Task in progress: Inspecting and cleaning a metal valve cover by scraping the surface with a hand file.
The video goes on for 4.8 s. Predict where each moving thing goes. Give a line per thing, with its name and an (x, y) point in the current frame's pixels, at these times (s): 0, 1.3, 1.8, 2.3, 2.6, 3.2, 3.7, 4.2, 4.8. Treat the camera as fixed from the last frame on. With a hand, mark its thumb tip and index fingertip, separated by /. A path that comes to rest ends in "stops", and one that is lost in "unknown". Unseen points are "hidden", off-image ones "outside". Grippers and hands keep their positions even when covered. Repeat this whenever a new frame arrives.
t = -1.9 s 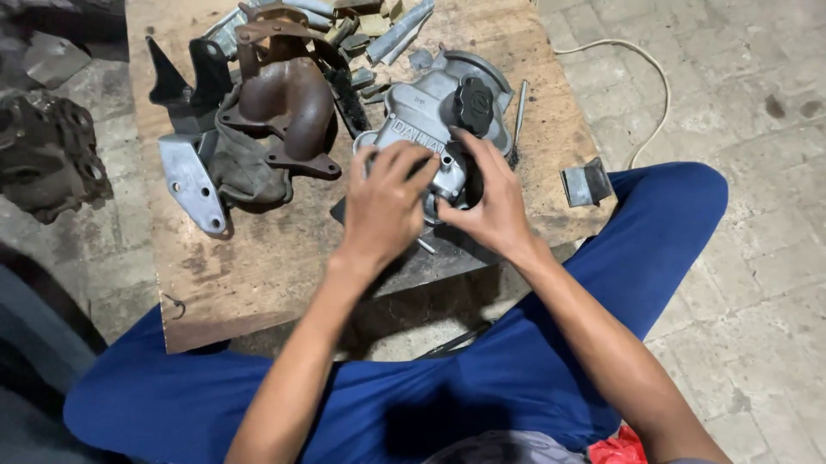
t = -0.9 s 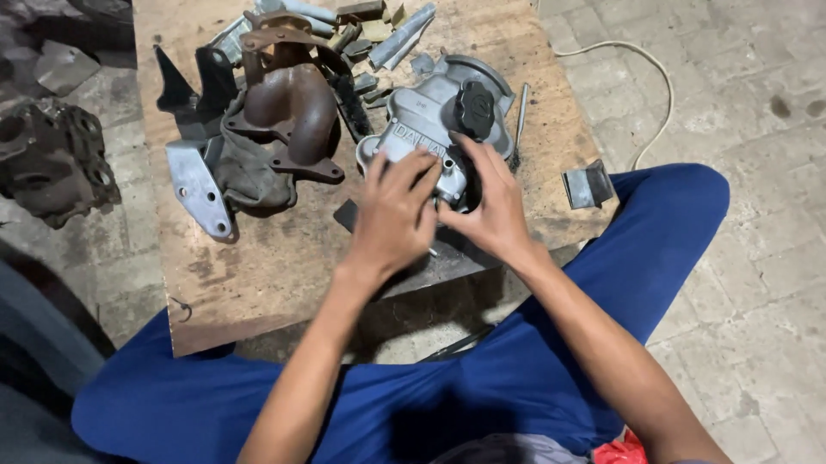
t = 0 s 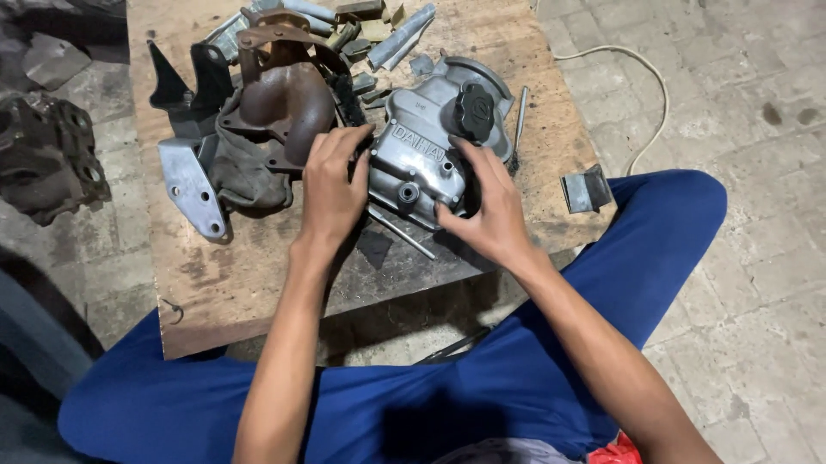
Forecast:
left hand: (365, 154)/(373, 126) (422, 176)/(423, 173) (426, 160)/(428, 159) (431, 179)/(432, 170) (431, 191)/(434, 170) (430, 203)/(435, 180) (423, 214)/(432, 184) (433, 208)/(440, 168) (434, 201)/(442, 167)
right hand: (438, 207)/(452, 139) (439, 205)/(448, 148) (439, 205)/(444, 149) (439, 206)/(443, 148) (438, 207)/(445, 149) (434, 207)/(456, 135) (435, 206)/(465, 129) (431, 219)/(460, 134) (427, 222)/(454, 133)

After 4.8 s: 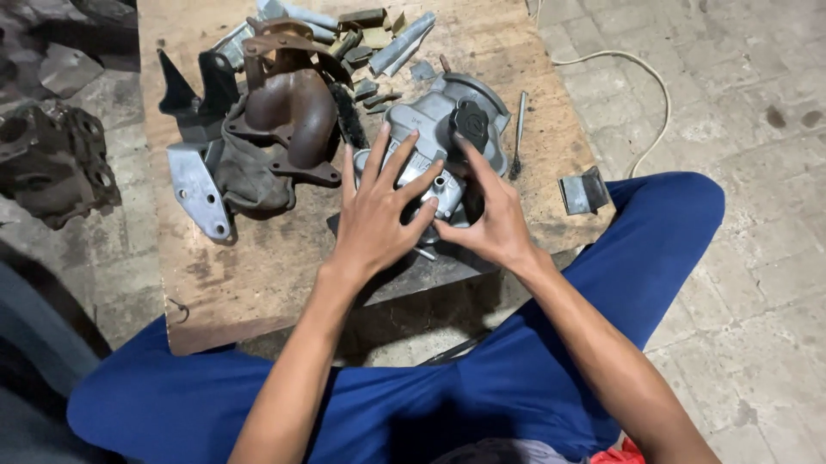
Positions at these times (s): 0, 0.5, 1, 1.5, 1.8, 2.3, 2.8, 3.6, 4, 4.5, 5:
small gray sandpaper piece: (440, 157) (421, 187) (415, 191) (426, 172) (430, 183) hidden hidden hidden hidden hidden (429, 178)
left hand: (435, 201)/(443, 168) (414, 211)/(422, 193) (404, 201)/(405, 192) (416, 203)/(384, 159) (430, 222)/(383, 156) (430, 218)/(380, 154) (423, 218)/(370, 151) (411, 214)/(371, 153) (414, 218)/(363, 150) (398, 218)/(355, 142) (421, 232)/(401, 133)
right hand: (429, 221)/(454, 134) (429, 220)/(448, 139) (439, 214)/(437, 157) (438, 168)/(435, 165) (442, 185)/(443, 181) (430, 183)/(441, 181) (425, 211)/(424, 192) (406, 219)/(401, 179) (400, 240)/(374, 194) (404, 230)/(386, 187) (441, 193)/(434, 181)

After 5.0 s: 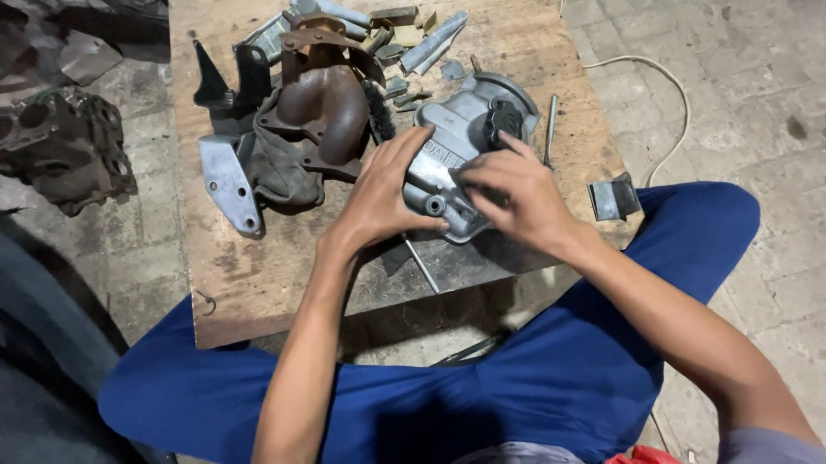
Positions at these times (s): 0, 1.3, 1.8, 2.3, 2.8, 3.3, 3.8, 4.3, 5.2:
silver Daihatsu valve cover: (465, 153) (450, 137) (447, 141) (453, 140) (453, 137) (462, 135) stops
left hand: (445, 230)/(429, 131) (436, 198)/(422, 133) (461, 216)/(465, 157) (473, 205)/(473, 162) (470, 210)/(473, 158) (466, 221)/(473, 179) (476, 205)/(479, 162) (474, 206)/(476, 162) (469, 225)/(476, 183)
right hand: (469, 192)/(462, 180) (452, 227)/(445, 165) (467, 215)/(473, 159) (498, 192)/(499, 148) (483, 216)/(497, 151) (473, 227)/(498, 147) (474, 218)/(496, 149) (468, 224)/(494, 152) (467, 229)/(491, 149)

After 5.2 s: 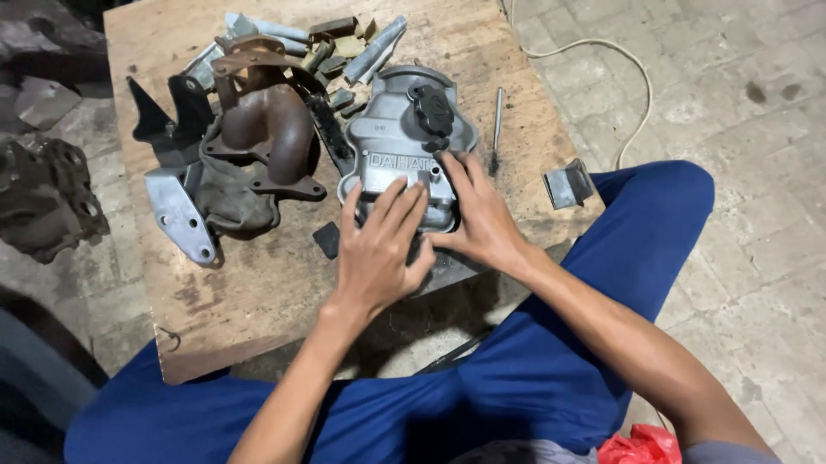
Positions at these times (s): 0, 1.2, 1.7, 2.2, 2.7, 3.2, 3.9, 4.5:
small gray sandpaper piece: hidden hidden (423, 157) (422, 162) (417, 159) (475, 129) (477, 142) (431, 183)
left hand: (425, 235)/(426, 192) (415, 219)/(422, 180) (421, 214)/(423, 176) (416, 208)/(419, 178) (376, 204)/(378, 179) (413, 202)/(387, 155) (426, 215)/(421, 229) (391, 196)/(380, 212)
right hand: (426, 237)/(439, 155) (421, 235)/(438, 156) (427, 227)/(439, 154) (428, 235)/(434, 157) (419, 172)/(419, 152) (487, 129)/(481, 125) (482, 141)/(478, 139) (435, 199)/(429, 187)

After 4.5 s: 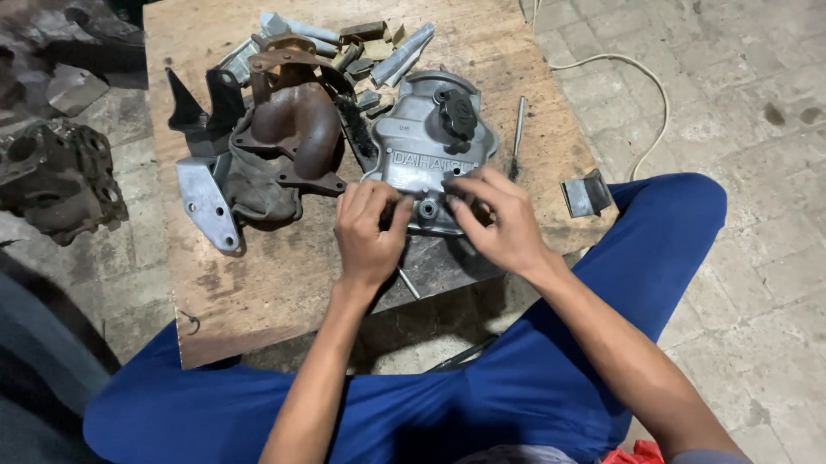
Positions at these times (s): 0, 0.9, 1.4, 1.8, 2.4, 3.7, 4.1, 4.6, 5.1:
small gray sandpaper piece: (450, 183) (464, 190) (445, 189) (454, 190) (438, 186) (433, 179) (403, 195) (429, 178) (421, 178)
left hand: (413, 193)/(400, 208) (415, 197)/(380, 150) (417, 200)/(387, 149) (419, 202)/(387, 148) (427, 208)/(387, 152) (426, 211)/(376, 152) (411, 211)/(373, 154) (425, 215)/(372, 154) (416, 217)/(375, 154)
right hand: (453, 199)/(448, 187) (468, 202)/(468, 191) (445, 243)/(443, 191) (453, 247)/(453, 190) (430, 245)/(435, 189) (437, 237)/(434, 179) (416, 260)/(402, 202) (451, 232)/(430, 181) (420, 240)/(417, 178)

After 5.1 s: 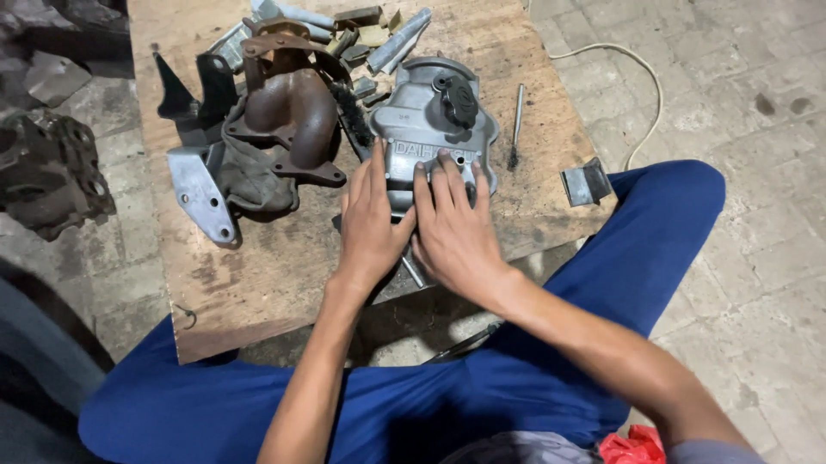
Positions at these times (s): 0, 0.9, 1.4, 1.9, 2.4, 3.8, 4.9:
small gray sandpaper piece: (423, 168) (429, 147) (427, 149) (425, 155) (424, 161) hidden hidden
left hand: (417, 208)/(376, 143) (425, 208)/(376, 144) (425, 208)/(373, 145) (428, 203)/(374, 144) (427, 205)/(379, 139) (461, 203)/(453, 164) (447, 204)/(443, 172)
right hand: (421, 231)/(419, 167) (430, 218)/(437, 171) (438, 220)/(438, 178) (431, 228)/(442, 175) (427, 225)/(431, 163) (455, 215)/(486, 148) (454, 216)/(484, 151)

